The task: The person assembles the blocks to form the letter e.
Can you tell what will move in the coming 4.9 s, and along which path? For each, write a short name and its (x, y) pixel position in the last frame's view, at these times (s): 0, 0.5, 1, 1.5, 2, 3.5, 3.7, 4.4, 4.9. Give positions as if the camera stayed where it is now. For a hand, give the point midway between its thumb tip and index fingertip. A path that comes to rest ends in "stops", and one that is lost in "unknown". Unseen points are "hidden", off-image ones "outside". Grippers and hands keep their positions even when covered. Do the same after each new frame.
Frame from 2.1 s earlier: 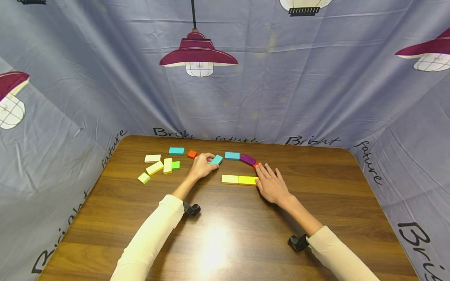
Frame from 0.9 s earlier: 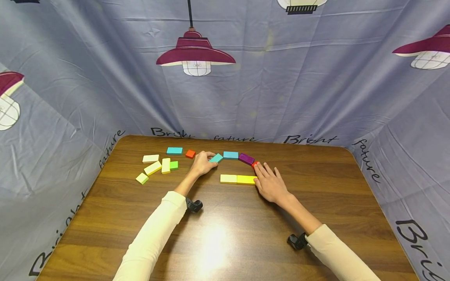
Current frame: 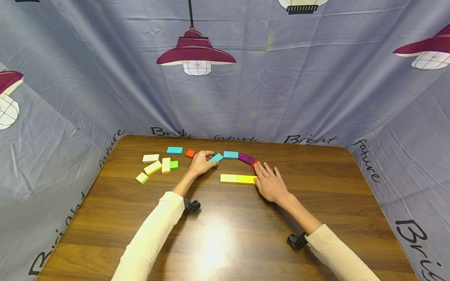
light blue rectangular block: (174, 150) (174, 150) (174, 150) (182, 151) (200, 166) (208, 174) stops
small red square block: (191, 154) (191, 154) (191, 154) (191, 154) (191, 154) (191, 154) (191, 154) (195, 156) (200, 157)
left hand: (219, 158) (183, 147) (179, 152) (184, 151) (203, 167) (211, 174) (211, 173) (199, 155) (203, 157)

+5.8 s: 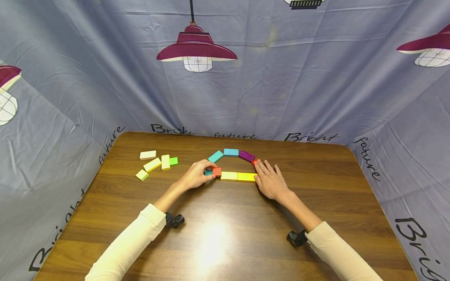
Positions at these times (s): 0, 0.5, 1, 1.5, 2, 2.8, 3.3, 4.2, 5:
left hand: (220, 172) (220, 174) (220, 175) (220, 176) (220, 177) (201, 162) (166, 162) stops

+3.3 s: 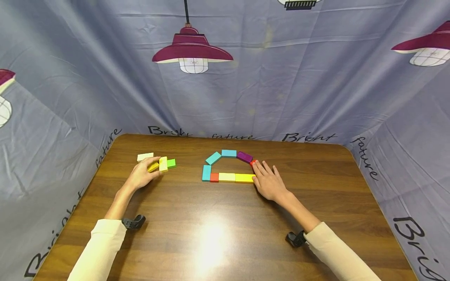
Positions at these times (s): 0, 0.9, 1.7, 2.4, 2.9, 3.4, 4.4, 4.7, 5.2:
pale yellow rectangular block: (163, 164) (163, 164) (163, 164) (180, 170) (198, 185) (205, 190) stops
left hand: (164, 164) (163, 165) (164, 164) (181, 170) (200, 186) (208, 192) stops

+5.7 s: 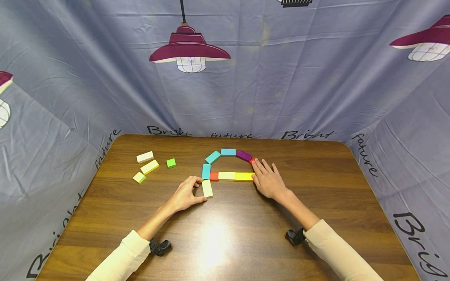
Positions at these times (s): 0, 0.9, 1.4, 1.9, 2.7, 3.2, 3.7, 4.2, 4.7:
pale yellow rectangular block: (150, 167) (150, 167) (150, 167) (150, 166) (152, 168) (154, 169) (157, 169) (185, 182) (210, 203)
left hand: (209, 191) (209, 191) (202, 185) (157, 166) (155, 169) (156, 169) (159, 170) (187, 185) (213, 207)

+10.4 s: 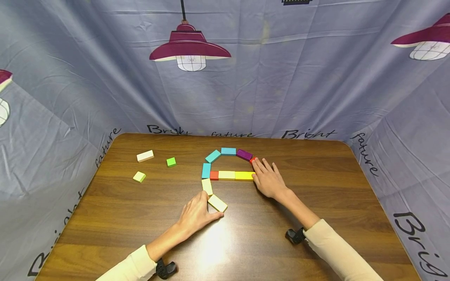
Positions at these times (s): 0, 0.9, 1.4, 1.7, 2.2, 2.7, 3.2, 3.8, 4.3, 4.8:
white rectangular block: (145, 156) (145, 156) (145, 156) (147, 156) (161, 154) (198, 165) (228, 189) (238, 206) stops
left hand: (219, 210) (169, 165) (144, 157) (144, 158) (159, 156) (195, 167) (226, 189) (235, 206) (236, 209) (235, 210)

